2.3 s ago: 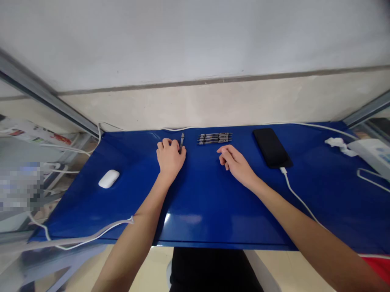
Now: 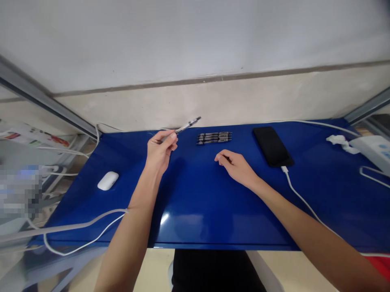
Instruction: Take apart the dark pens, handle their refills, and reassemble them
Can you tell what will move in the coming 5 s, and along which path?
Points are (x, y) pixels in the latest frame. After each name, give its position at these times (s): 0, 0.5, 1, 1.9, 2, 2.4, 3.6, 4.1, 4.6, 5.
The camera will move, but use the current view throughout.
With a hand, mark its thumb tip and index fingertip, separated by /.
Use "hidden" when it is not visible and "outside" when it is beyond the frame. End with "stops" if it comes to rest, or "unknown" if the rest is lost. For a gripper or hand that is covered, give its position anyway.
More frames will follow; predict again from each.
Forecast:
bunch of three dark pens: (180, 130) (186, 147) (180, 147) (172, 147) (172, 148) (171, 148) stops
dark pen barrel: (208, 143) (208, 143) (208, 143) (208, 143) (208, 143) (208, 143) (209, 148) (209, 155) stops
dark pen grip and tip section: (225, 140) (225, 140) (225, 140) (225, 140) (225, 140) (225, 140) (226, 146) (224, 152) (222, 157) (223, 156)
left hand: (178, 136)/(175, 133) (183, 134)/(184, 144) unknown
right hand: (217, 156)/(216, 163) (217, 156)/(216, 164) (216, 157)/(215, 164) (215, 158)/(215, 165) (215, 158)/(215, 165) (216, 158)/(215, 166) (219, 158)/(217, 151) (221, 156)/(219, 151) (217, 160)/(217, 159) (219, 158)/(218, 157)

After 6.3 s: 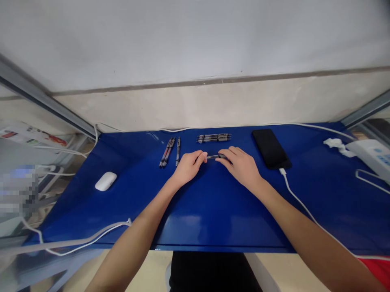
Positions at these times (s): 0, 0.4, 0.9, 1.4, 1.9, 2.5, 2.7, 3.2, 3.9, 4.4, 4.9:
dark pen barrel: (209, 157) (205, 160) (204, 161) (204, 163) (204, 161) (202, 161) stops
left hand: (207, 152)/(205, 163) (211, 158)/(204, 167) (210, 159)/(206, 166) (215, 163)/(206, 166) (214, 164)/(211, 163) (214, 162)/(209, 163) (214, 162)/(209, 163) (214, 162)/(207, 166) (212, 156)/(199, 167) stops
right hand: (219, 157)/(219, 155) (217, 157)/(217, 160) (220, 154)/(217, 153) (218, 155)/(217, 155) (217, 157)/(215, 154) (218, 156)/(215, 157) (217, 158)/(215, 159) (223, 152)/(219, 155) (231, 147)/(227, 150) (219, 158)/(215, 153) (220, 159)/(219, 160)

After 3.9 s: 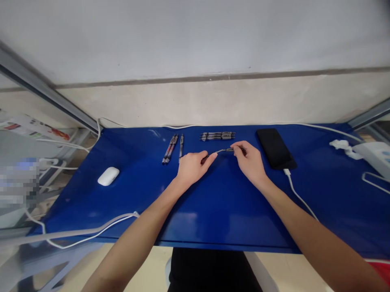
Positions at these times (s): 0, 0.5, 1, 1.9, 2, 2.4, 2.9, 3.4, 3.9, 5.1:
dark pen barrel: (202, 159) (203, 160) (203, 160) (202, 159) (202, 159) (205, 165) (201, 157) (196, 155) stops
dark pen grip and tip section: (232, 150) hidden hidden hidden hidden hidden hidden (236, 161) hidden hidden
thin black pen refill: (215, 153) (215, 154) (216, 153) (215, 151) (214, 152) (219, 162) (219, 152) stops
left hand: (216, 154)/(203, 165) (216, 155)/(203, 166) (216, 155)/(203, 166) (214, 153)/(203, 164) (214, 153)/(203, 164) (221, 163)/(210, 168) (214, 156)/(214, 157) (209, 149)/(202, 163) (205, 146)/(197, 162) (203, 145)/(197, 161)
right hand: (235, 146)/(231, 148) (223, 156)/(219, 151) (223, 157)/(223, 159) (232, 158)/(225, 154) (230, 157)/(224, 154) (222, 155)/(227, 165) (229, 147)/(228, 153) (231, 145)/(231, 156) (229, 147)/(229, 158) (229, 147)/(227, 156)

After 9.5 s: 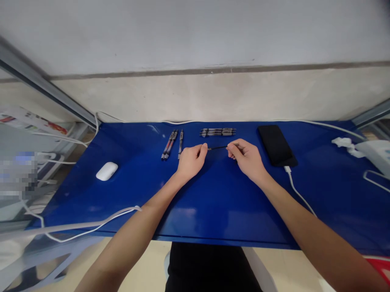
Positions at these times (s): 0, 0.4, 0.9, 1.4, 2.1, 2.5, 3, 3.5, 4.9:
dark pen barrel: (197, 152) (206, 161) (205, 160) (203, 157) stops
thin black pen refill: (219, 148) (216, 158) (215, 156) (215, 152) stops
left hand: (207, 144)/(200, 159) (220, 159)/(208, 167) (220, 156)/(203, 167) (217, 152)/(202, 164) stops
right hand: (229, 143)/(229, 153) (220, 153)/(224, 166) (223, 151)/(222, 163) (225, 160)/(221, 160) (231, 159)/(220, 151) (228, 151)/(226, 147) (231, 147)/(224, 148) (229, 145)/(228, 139) (239, 136)/(233, 147)

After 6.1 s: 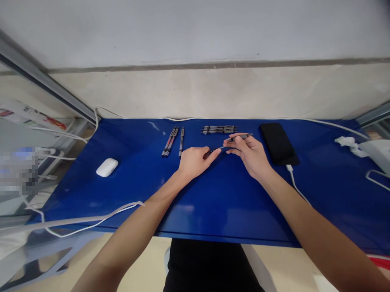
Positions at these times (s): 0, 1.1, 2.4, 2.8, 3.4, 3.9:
dark pen grip and tip section: (240, 138) (235, 141) (240, 138) (234, 142) stops
right hand: (236, 137)/(231, 138) (235, 137)/(228, 141) (243, 132)/(233, 140) (236, 136)/(228, 141) (231, 141)/(224, 143) (231, 141)/(223, 143)

